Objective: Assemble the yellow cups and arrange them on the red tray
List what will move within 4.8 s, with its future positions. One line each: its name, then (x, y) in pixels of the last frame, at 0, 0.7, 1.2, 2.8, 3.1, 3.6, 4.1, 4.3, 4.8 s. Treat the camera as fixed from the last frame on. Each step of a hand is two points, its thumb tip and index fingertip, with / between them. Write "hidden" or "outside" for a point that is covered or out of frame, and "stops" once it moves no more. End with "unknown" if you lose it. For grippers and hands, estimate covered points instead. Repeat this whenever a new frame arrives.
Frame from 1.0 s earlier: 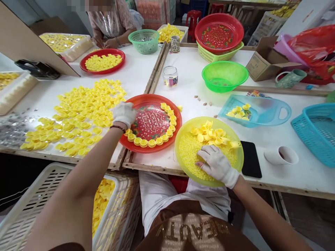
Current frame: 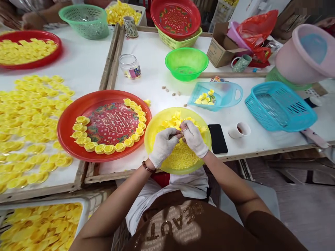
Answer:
yellow cup: (148, 102) (148, 102) (148, 102) hidden (150, 102) (161, 136) (169, 137) (175, 138) (174, 138)
yellow cup: (180, 132) (98, 118) (87, 156) stops
left hand: (182, 135)/(181, 135) (99, 118)/(105, 116) (72, 114)/(74, 114) unknown
right hand: (181, 124)/(181, 130) (186, 137)/(184, 135) (186, 139)/(185, 136) (179, 147)/(177, 145) (172, 159)/(170, 149) (177, 144)/(177, 146) (188, 111)/(188, 122) (188, 110)/(184, 121) (190, 117)/(188, 125)

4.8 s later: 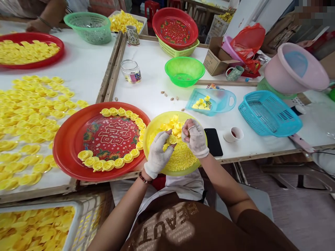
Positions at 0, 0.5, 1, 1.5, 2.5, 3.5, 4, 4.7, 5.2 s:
yellow cup: (172, 139) (175, 141) (175, 141) (173, 139) (79, 147) (82, 151) stops
yellow cup: hidden hidden hidden hidden hidden hidden (163, 145) (165, 145) (171, 150)
left hand: (173, 144)/(172, 134) (173, 145)/(172, 138) (174, 145)/(176, 138) (174, 144)/(172, 135) (84, 146)/(75, 151) (168, 133)/(170, 129) (174, 142)/(170, 140) (174, 147)/(171, 138) (179, 153)/(177, 144)
right hand: (187, 120)/(185, 128) (179, 136)/(177, 138) (176, 142)/(174, 139) (178, 138)/(175, 138) (176, 144)/(173, 142) (168, 155)/(173, 156) (173, 142)/(176, 146) (185, 128)/(184, 138) (181, 125)/(180, 136)

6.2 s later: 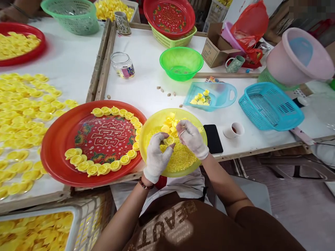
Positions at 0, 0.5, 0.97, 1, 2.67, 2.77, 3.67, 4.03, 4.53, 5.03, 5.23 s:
yellow cup: (170, 141) (173, 140) (163, 140) (159, 138) (70, 149) stops
yellow cup: hidden hidden hidden hidden (174, 144) (171, 142) (172, 142) (172, 143) (171, 141) (98, 129) (88, 133)
left hand: (171, 144)/(168, 138) (173, 145)/(169, 138) (165, 142)/(161, 137) (161, 141)/(157, 136) (173, 148)/(170, 150) (171, 146)/(167, 146) (175, 147)/(171, 139) (173, 148)/(172, 141) (171, 147)/(171, 140) (96, 132)/(92, 126) (85, 137)/(78, 132)
right hand: (176, 129)/(177, 129) (177, 134)/(178, 137) unknown

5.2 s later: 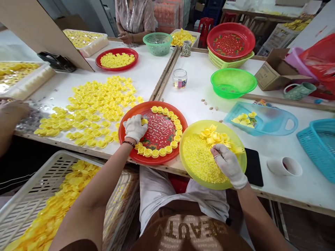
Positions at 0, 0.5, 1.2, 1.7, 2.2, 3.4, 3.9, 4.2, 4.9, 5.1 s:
yellow cup: (144, 121) (140, 123) (133, 122) stops
yellow cup: hidden hidden hidden hidden (205, 138) (209, 145) (214, 146) (213, 148) (216, 148) (212, 146)
left hand: (145, 123)/(142, 119) (142, 125)/(140, 117) (201, 128)/(207, 127) (210, 130)/(213, 129) (204, 143)/(207, 138) (208, 148)/(206, 149) (213, 151)/(210, 141) (213, 152)/(212, 149) (213, 153)/(213, 147) (212, 151)/(213, 144)
right hand: (211, 150)/(212, 152) (211, 150)/(212, 152) (197, 161)/(200, 160) (229, 142)/(225, 149) (210, 142)/(211, 148) (232, 124)/(226, 129) (217, 140)/(218, 145) (233, 132)/(228, 137) (234, 131)/(228, 137) (235, 134)/(232, 140)

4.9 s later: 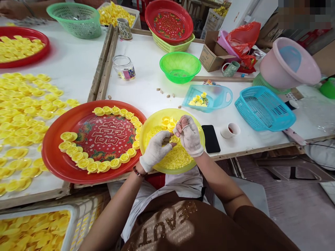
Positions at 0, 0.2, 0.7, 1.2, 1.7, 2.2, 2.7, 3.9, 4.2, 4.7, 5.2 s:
yellow cup: (173, 139) (171, 138) (171, 137) (168, 137) (74, 125) (74, 130) stops
yellow cup: hidden hidden hidden hidden hidden hidden hidden (173, 141) (169, 141) (141, 128) (81, 119)
left hand: (174, 143)/(173, 137) (172, 141)/(172, 134) (171, 141)/(170, 135) (169, 141)/(169, 134) (80, 127)/(76, 122) (132, 119)/(134, 115) (161, 123)/(163, 122) (175, 145)/(172, 140) (171, 145)/(170, 138) (143, 131)/(143, 127) (85, 120)/(84, 121)
right hand: (183, 118)/(181, 124) (186, 120)/(185, 126) (180, 133)/(177, 133) (177, 137)/(174, 138) (173, 145)/(171, 143) (162, 153)/(166, 152) (176, 132)/(179, 139) (186, 114)/(181, 124) (188, 119)/(187, 128) (174, 141)/(176, 144) (172, 145)/(172, 146)

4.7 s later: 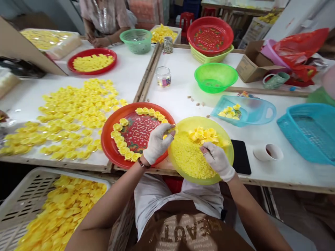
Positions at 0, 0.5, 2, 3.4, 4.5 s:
yellow cup: (173, 130) (128, 114) (125, 119) stops
yellow cup: hidden hidden (203, 149) (148, 115) (125, 118)
left hand: (174, 133)/(175, 129) (130, 115)/(129, 116) (199, 153)/(198, 148) (152, 117)/(149, 115) (193, 128)/(197, 129)
right hand: (201, 148)/(202, 151) (197, 152)/(196, 153) (214, 126)/(208, 137) (202, 151)/(201, 153) (200, 148)/(201, 153)

